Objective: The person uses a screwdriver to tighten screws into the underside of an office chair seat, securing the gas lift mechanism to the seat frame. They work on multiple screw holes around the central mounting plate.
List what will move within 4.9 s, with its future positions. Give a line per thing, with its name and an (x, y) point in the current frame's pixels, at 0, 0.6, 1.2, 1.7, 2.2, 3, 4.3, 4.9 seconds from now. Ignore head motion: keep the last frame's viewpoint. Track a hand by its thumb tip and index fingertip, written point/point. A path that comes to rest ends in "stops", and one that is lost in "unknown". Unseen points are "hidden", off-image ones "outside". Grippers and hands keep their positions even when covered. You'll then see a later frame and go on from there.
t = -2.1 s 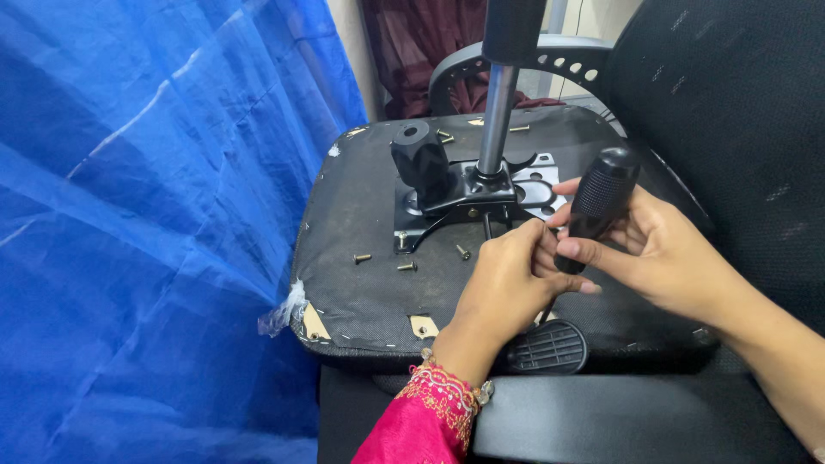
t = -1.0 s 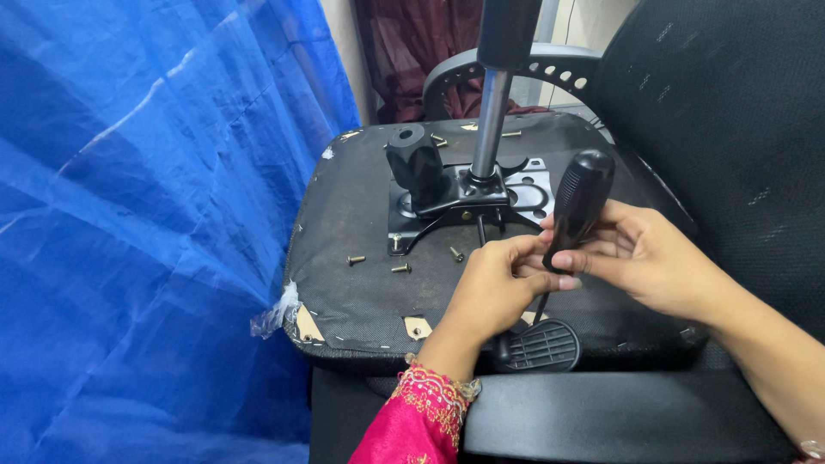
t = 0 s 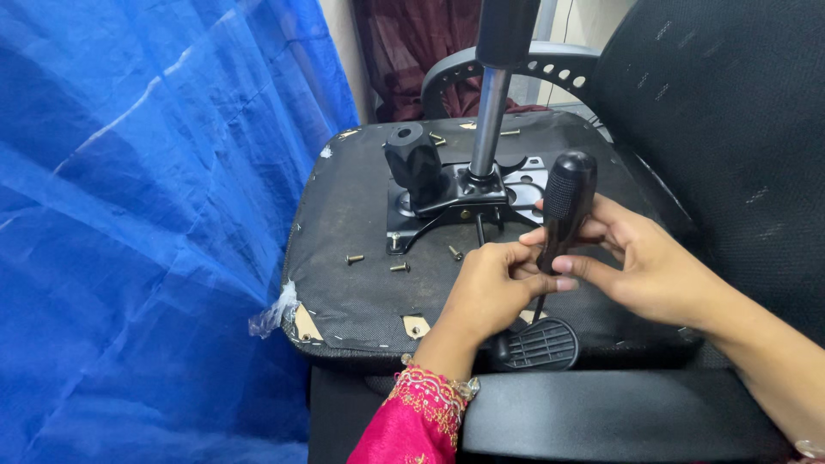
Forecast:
black-handled screwdriver: (558, 233) (568, 233) (567, 231) (566, 228) (571, 238) (559, 230) (567, 234) (575, 235)
left hand: (566, 287)/(548, 280) (561, 280)/(558, 271) (559, 283)/(546, 279) (558, 280)/(547, 274) (559, 286)/(544, 279) (558, 290)/(537, 281) (559, 299)/(534, 292) (549, 289)/(536, 282)
right hand: (556, 266)/(539, 207) (560, 263)/(547, 209) (564, 255)/(549, 204) (556, 252)/(545, 208) (561, 265)/(560, 228) (555, 252)/(537, 208) (555, 267)/(549, 213) (546, 265)/(547, 236)

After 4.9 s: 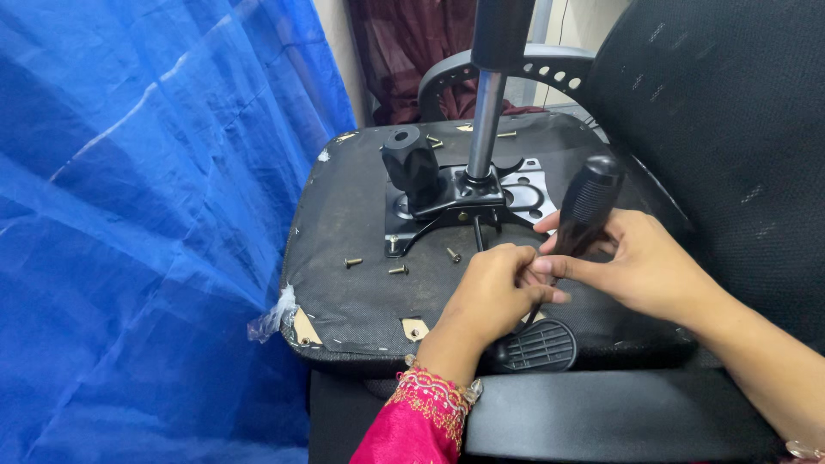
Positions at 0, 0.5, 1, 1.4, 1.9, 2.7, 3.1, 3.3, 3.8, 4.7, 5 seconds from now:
black-handled screwdriver: (572, 236) (558, 233) (560, 232) (559, 233) (557, 231) (560, 234) (559, 232) (555, 234) (547, 228) (568, 228) (570, 230)
left hand: (546, 290)/(533, 282) (553, 286)/(543, 275) (560, 290)/(545, 284) (555, 287)/(549, 288) (550, 285)/(544, 283) (540, 279)/(544, 278) (554, 282)/(544, 259) (552, 276)/(550, 239) (547, 274)/(546, 239) (552, 271)/(553, 230) (550, 272)/(551, 253)
right hand: (543, 266)/(544, 237) (545, 266)/(537, 224) (549, 262)/(530, 219) (541, 269)/(536, 238) (551, 256)/(540, 230) (555, 256)/(541, 228) (551, 256)/(544, 223) (550, 262)/(546, 228) (552, 261)/(541, 236) (564, 252)/(553, 222) (551, 262)/(550, 240)

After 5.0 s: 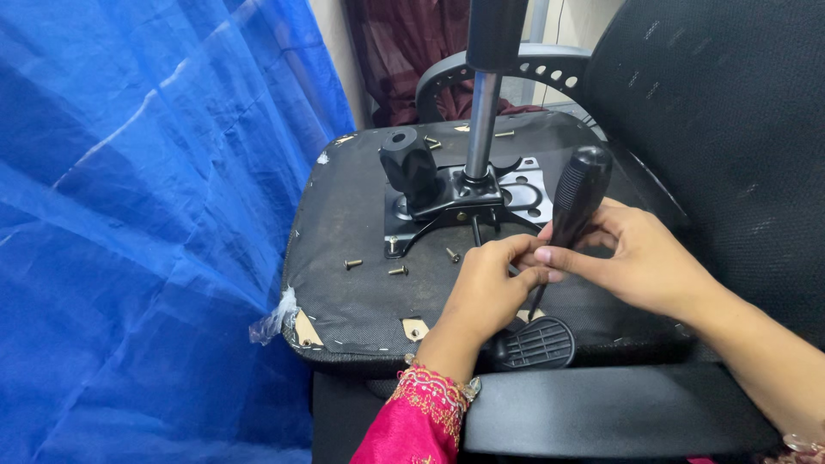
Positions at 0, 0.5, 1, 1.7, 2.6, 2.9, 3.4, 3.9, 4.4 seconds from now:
left hand: (547, 270)/(548, 251) (555, 272)/(544, 237) (557, 275)/(543, 260) (547, 270)/(546, 228) (553, 275)/(544, 247) (550, 268)/(548, 227) (554, 275)/(551, 252) (548, 272)/(538, 256) (553, 275)/(544, 251)
right hand: (547, 260)/(546, 238) (552, 253)/(543, 217) (552, 249)/(556, 228) (563, 246)/(555, 215) (556, 245)/(552, 219) (553, 244)/(549, 213) (555, 251)/(557, 228) (548, 250)/(547, 230) (552, 247)/(556, 227)

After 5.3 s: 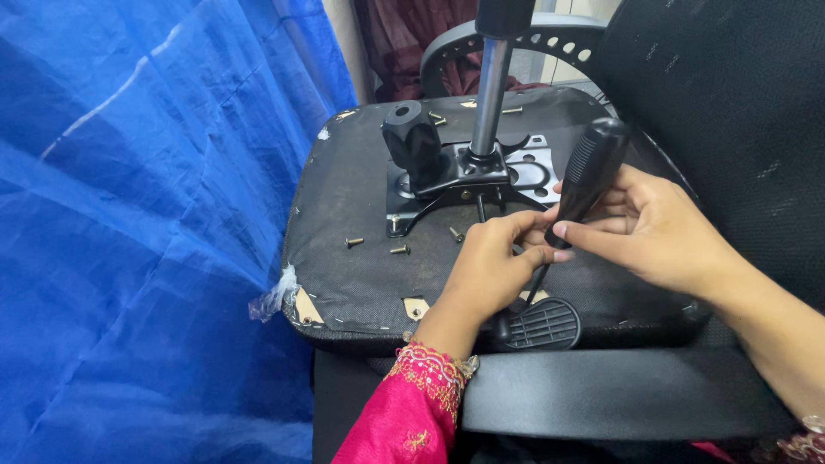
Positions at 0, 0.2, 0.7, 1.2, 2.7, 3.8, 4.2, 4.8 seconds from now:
black-handled screwdriver: (575, 205) (577, 196) (573, 202) (573, 207) (574, 209) (578, 218) (592, 222) (594, 224)
left hand: (554, 254)/(558, 211) (554, 254)/(554, 211) (554, 253)/(557, 213) (560, 259)/(557, 234) (563, 257)/(561, 225) (562, 258)/(562, 224) (562, 266)/(569, 234) (586, 282)/(577, 251)
right hand: (567, 232)/(562, 193) (567, 223)/(561, 191) (564, 225)/(561, 199) (550, 242)/(557, 215) (564, 243)/(555, 211) (591, 192)/(564, 165) (542, 212)/(575, 208) (556, 224)/(584, 210)

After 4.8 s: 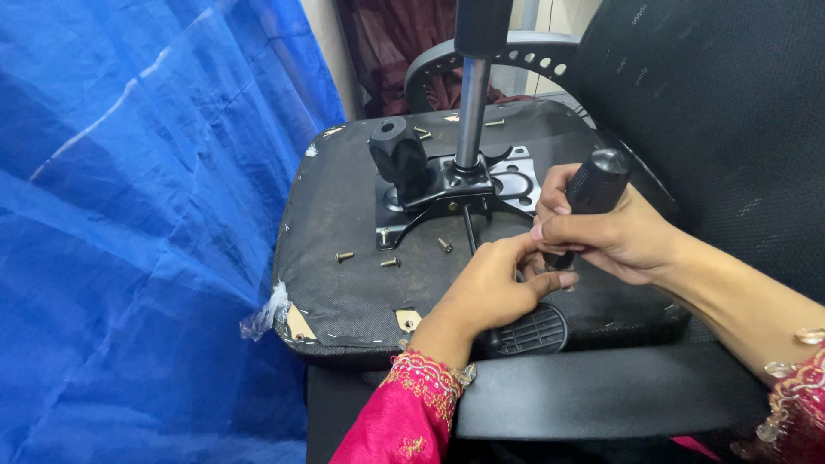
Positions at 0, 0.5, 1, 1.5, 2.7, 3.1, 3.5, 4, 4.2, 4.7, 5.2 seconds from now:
black-handled screwdriver: (575, 229) (572, 229) (542, 217) (563, 236) (555, 218) (551, 216) (549, 218) (553, 218) (556, 219) stops
left hand: (571, 285)/(561, 256) (568, 276)/(558, 276) (548, 265)/(541, 263) (569, 299)/(569, 282) (552, 265)/(532, 265) (552, 269)/(528, 266) (553, 278)/(532, 267) (555, 279)/(545, 270) (552, 271)/(549, 264) (549, 275)/(547, 270) (557, 285)/(540, 276)
right hand: (540, 230)/(564, 216) (548, 244)/(578, 222) (531, 220)/(519, 189) (530, 246)/(569, 242) (535, 216)/(534, 201) (551, 251)/(531, 215) (546, 236)/(535, 209) (540, 246)/(527, 204) (541, 241)/(530, 215) (548, 252)/(531, 227) (530, 233)/(535, 194)

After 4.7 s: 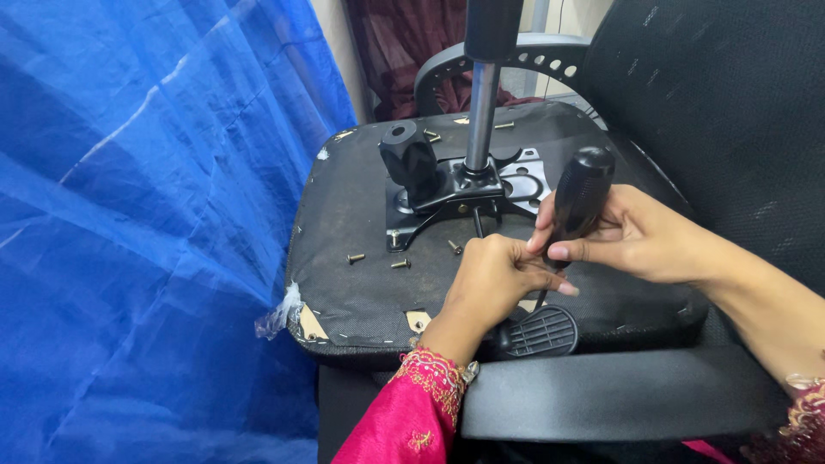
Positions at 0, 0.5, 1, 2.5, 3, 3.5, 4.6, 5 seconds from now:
black-handled screwdriver: (570, 228) (569, 226) (580, 236) (550, 218) (563, 222) (566, 233) (558, 215) (561, 214)
left hand: (559, 277)/(557, 272) (566, 287)/(550, 279) (581, 292)/(575, 267) (558, 278)/(544, 275) (565, 282)/(543, 277) (561, 282)/(562, 272) (557, 273)/(542, 268) (555, 275)/(541, 266)
right hand: (557, 254)/(540, 230) (539, 235)/(544, 197) (548, 248)/(571, 230) (533, 221)/(529, 181) (531, 208)/(541, 199) (527, 253)/(558, 234) (549, 248)/(540, 222) (556, 243)/(545, 207)

